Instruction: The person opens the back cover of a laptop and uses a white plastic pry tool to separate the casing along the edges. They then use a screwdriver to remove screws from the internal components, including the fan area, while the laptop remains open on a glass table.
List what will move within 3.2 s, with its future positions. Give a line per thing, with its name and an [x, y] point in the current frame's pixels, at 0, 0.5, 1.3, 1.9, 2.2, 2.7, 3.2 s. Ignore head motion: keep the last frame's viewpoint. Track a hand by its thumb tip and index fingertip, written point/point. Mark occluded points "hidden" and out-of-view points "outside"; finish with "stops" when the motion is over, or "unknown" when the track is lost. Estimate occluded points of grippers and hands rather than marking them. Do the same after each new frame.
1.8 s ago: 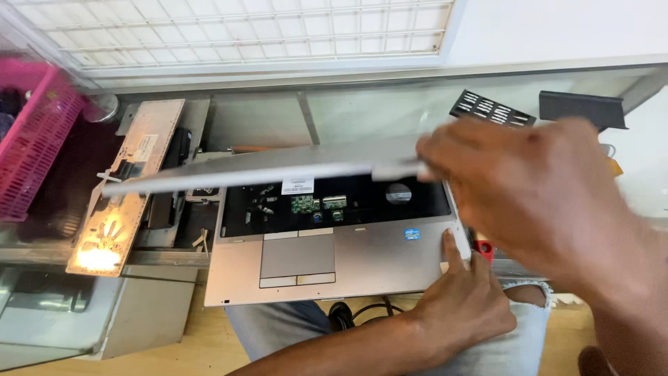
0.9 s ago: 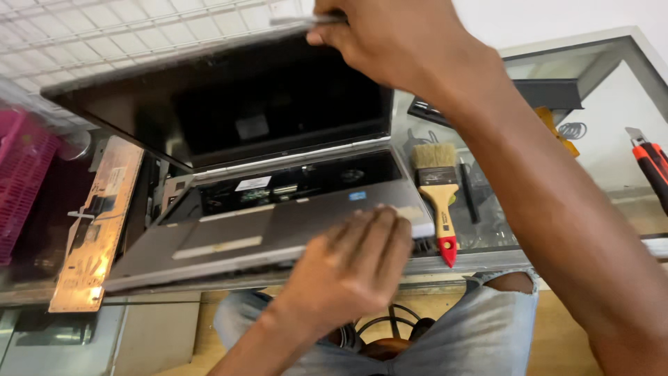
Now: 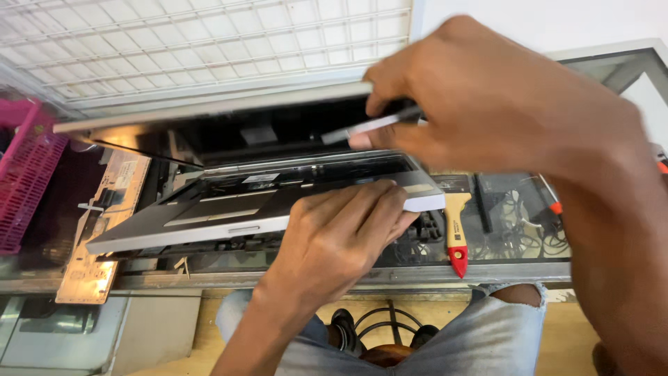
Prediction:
silver and black laptop: [271, 172] [260, 180] [274, 194] [262, 192] [264, 197] [322, 193] [299, 200]
thin white pry tool: [371, 125] [405, 176] [431, 204] [447, 206] [460, 240] [503, 247] [497, 239]
left hand: [416, 208]/[397, 201] [419, 201]/[391, 212] [386, 198]/[394, 191] [369, 191]/[372, 203] [358, 201]/[361, 205] [359, 257]/[350, 254] [182, 259]/[126, 260]
right hand: [358, 148]/[399, 141] [439, 223]/[420, 173] [443, 199]/[424, 180] [459, 213]/[443, 170] [450, 216]/[439, 192] [489, 191]/[471, 157] [488, 176]/[480, 146]

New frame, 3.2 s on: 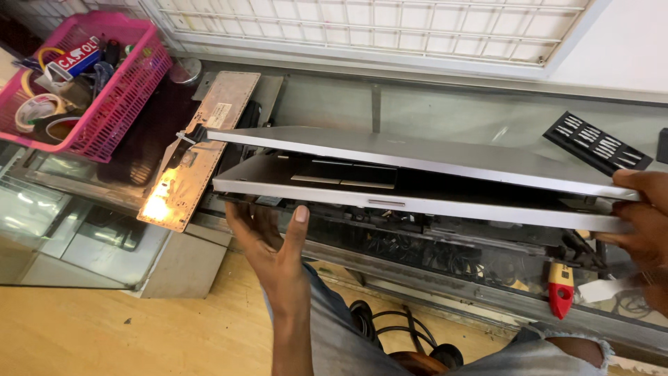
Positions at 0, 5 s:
silver and black laptop: [412, 186] [422, 175]
left hand: [300, 214]/[233, 199] [317, 109]/[316, 102]

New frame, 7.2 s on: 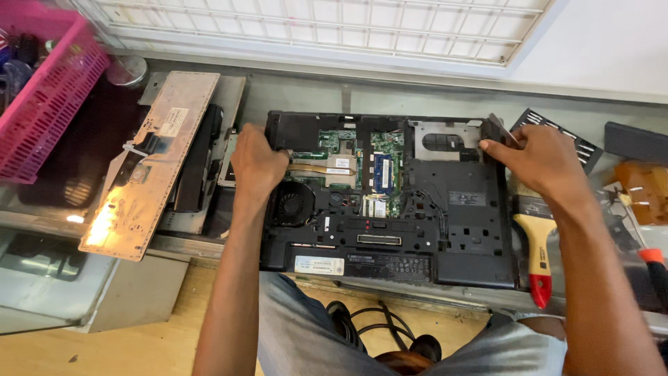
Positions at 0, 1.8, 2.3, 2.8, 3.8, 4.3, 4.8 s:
silver and black laptop: [386, 198] [396, 206] [386, 201] [377, 198] [366, 195] [366, 201] [369, 201]
thin white pry tool: [505, 132] hidden hidden [361, 93] [301, 103] [298, 107] [300, 109]
left hand: [285, 158]/[270, 148] [283, 174]/[265, 184] [281, 188]/[264, 181] [254, 195]/[251, 174] [249, 282]/[220, 264] [254, 278]/[225, 260] [246, 274]/[227, 261]

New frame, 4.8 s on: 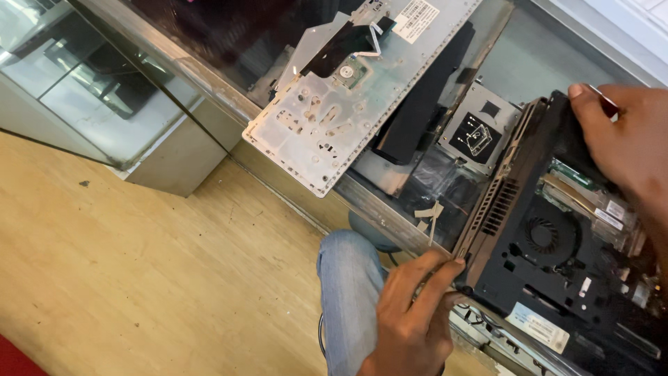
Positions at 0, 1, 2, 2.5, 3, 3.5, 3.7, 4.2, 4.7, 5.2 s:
silver and black laptop: [590, 256] [584, 254] [601, 265] [598, 259] [597, 264] [625, 263] [625, 263] [589, 261] [548, 235] [554, 236]
thin white pry tool: [603, 98] hidden [473, 204] [457, 209] [457, 201] [557, 324] [598, 374] outside outside outside
left hand: [461, 291]/[460, 269] [445, 291]/[460, 251] [471, 269]/[452, 276] [466, 278]/[456, 280] [471, 278]/[454, 277] [459, 273]/[468, 266] [562, 311]/[598, 309] outside outside outside
right hand: [578, 92]/[603, 139] [573, 93]/[599, 134] [481, 230]/[477, 211] [491, 261]/[463, 196] [484, 245]/[472, 204] outside outside outside outside outside

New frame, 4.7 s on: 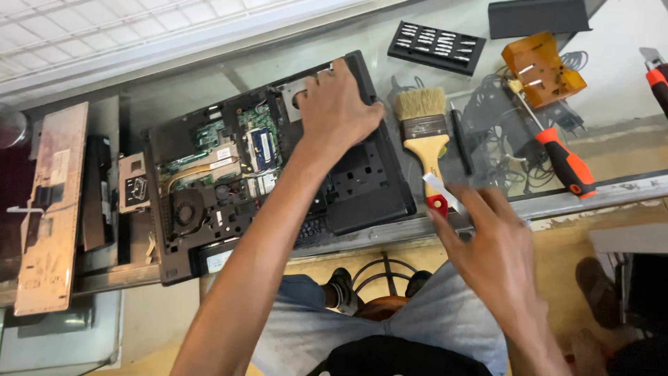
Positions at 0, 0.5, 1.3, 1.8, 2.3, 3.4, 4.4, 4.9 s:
silver and black laptop: [277, 169] [272, 169] [274, 169] [276, 169] [277, 167] [286, 165] [314, 154] [272, 155]
thin white pry tool: [444, 194] [450, 208] [429, 233] [421, 232] [419, 232] [460, 229] hidden hidden
paintbrush with red-tipped yellow handle: [427, 148] [433, 129] stops
left hand: [386, 110]/[339, 70] [385, 108]/[342, 72] [411, 228]/[407, 179] [393, 231]/[411, 176] [391, 231]/[412, 182] [360, 248]/[376, 215] [159, 297]/[113, 292] [107, 299]/[57, 294]
right hand: [433, 223]/[448, 201] [465, 233]/[465, 228] [436, 251]/[433, 246] [434, 251]/[432, 234] [427, 257]/[422, 248] [444, 242]/[448, 234] [443, 184]/[434, 180] unknown

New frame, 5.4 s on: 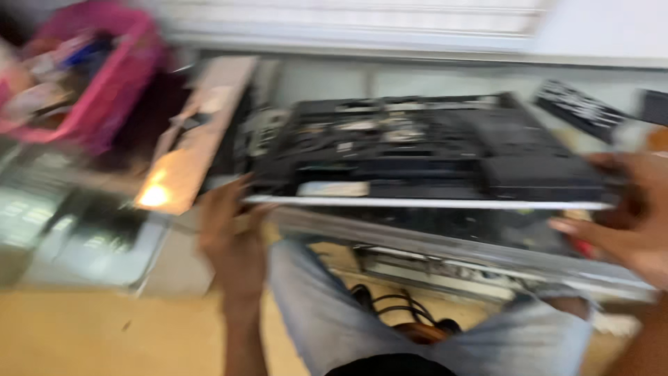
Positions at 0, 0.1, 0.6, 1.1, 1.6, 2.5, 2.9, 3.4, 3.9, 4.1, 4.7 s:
silver and black laptop: [423, 151] [416, 155] [428, 157] [433, 155] [428, 161] [417, 166] [409, 167] [403, 167] [403, 170] stops
thin white pry tool: hidden [615, 173] [618, 181] [618, 205] [623, 238] [585, 247] [572, 243] [567, 248] [560, 251] [560, 252] [558, 256]
left hand: [270, 206]/[250, 182] [272, 203]/[251, 184] [260, 204]/[242, 182] [434, 246]/[447, 227] [535, 217]/[552, 218] [516, 221]/[519, 246] [506, 226]/[490, 270] [505, 228]/[505, 256] [505, 231]/[509, 246] [505, 234]/[511, 234] [503, 236]/[505, 240]
right hand: [558, 223]/[584, 169] [552, 225]/[582, 169] [552, 216]/[588, 168] [548, 221]/[587, 182] [645, 268]/[619, 222] [660, 281]/[623, 258] [604, 290]/[626, 269] [597, 278]/[598, 247] [605, 270]/[612, 287] [615, 279]/[602, 283] [618, 296]/[585, 257]

